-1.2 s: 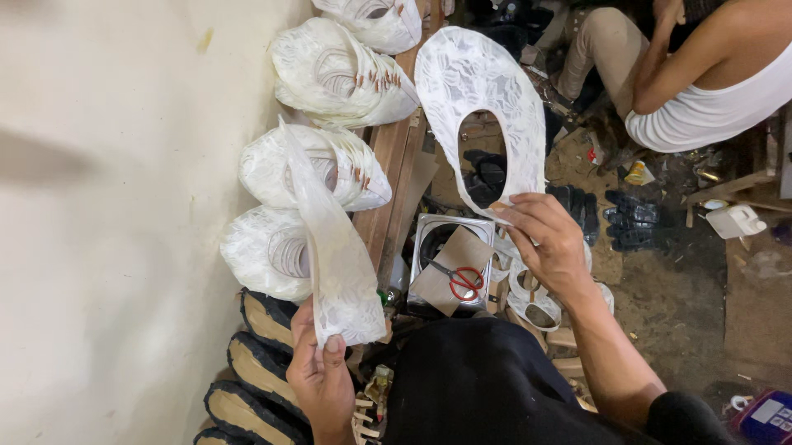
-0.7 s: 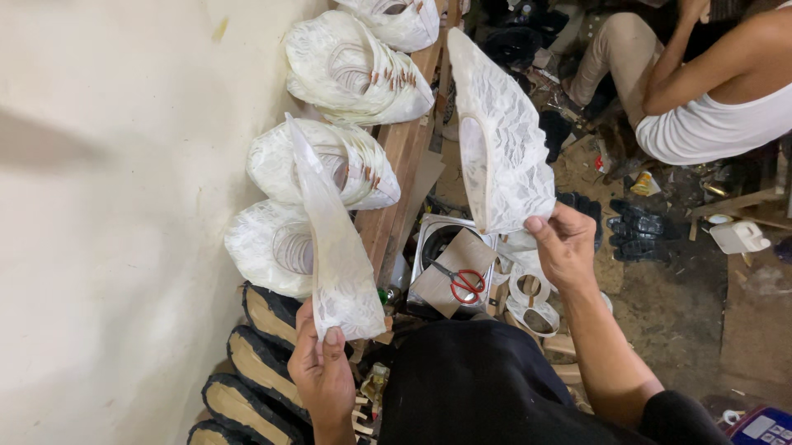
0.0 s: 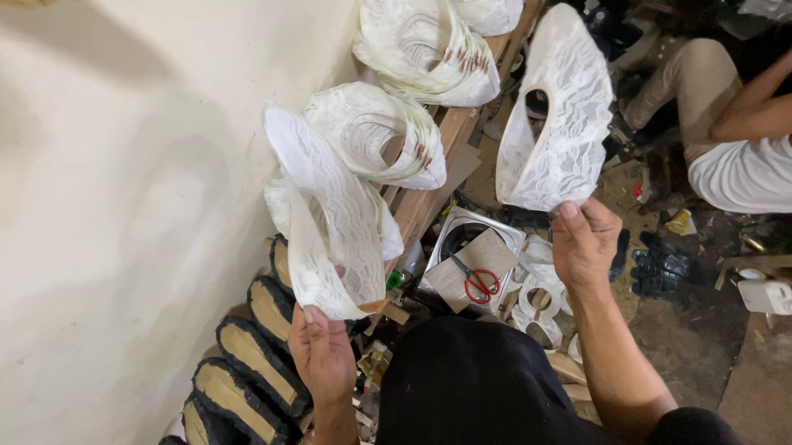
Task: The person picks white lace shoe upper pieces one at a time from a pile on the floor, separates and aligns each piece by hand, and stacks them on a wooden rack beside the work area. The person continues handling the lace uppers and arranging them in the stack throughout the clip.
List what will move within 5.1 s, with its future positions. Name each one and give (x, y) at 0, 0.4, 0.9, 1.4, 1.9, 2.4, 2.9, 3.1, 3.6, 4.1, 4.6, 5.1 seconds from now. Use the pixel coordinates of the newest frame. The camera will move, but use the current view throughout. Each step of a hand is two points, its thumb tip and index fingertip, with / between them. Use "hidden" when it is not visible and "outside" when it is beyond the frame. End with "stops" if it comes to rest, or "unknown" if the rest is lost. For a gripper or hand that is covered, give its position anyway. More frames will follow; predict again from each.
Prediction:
white lace shoe upper: (559, 117) (381, 63) (378, 133) (378, 133) (378, 133) (378, 133) (378, 133) (378, 133) (378, 133) (378, 133) (378, 133) hidden
white lace shoe upper: (328, 213) (279, 240) (287, 240) (332, 231) (374, 204) outside outside outside hidden hidden hidden hidden
left hand: (311, 313)/(316, 274) (270, 356)/(302, 357) (290, 334)/(306, 347) (335, 305)/(339, 274) (352, 318)/(354, 290) (430, 355)/(433, 345) (415, 367)/(417, 357) (416, 374)/(418, 362) (416, 433)/(420, 421) (414, 438)/(418, 428) (423, 426)/(425, 419) (448, 382)/(443, 360)
right hand: (565, 206)/(559, 197) (401, 148)/(391, 136) (385, 195)/(369, 178) (382, 305)/(371, 273) (411, 283)/(402, 272) outside outside (510, 153)/(519, 132) outside (518, 441)/(515, 430) (542, 401)/(537, 393) (557, 305)/(561, 297)

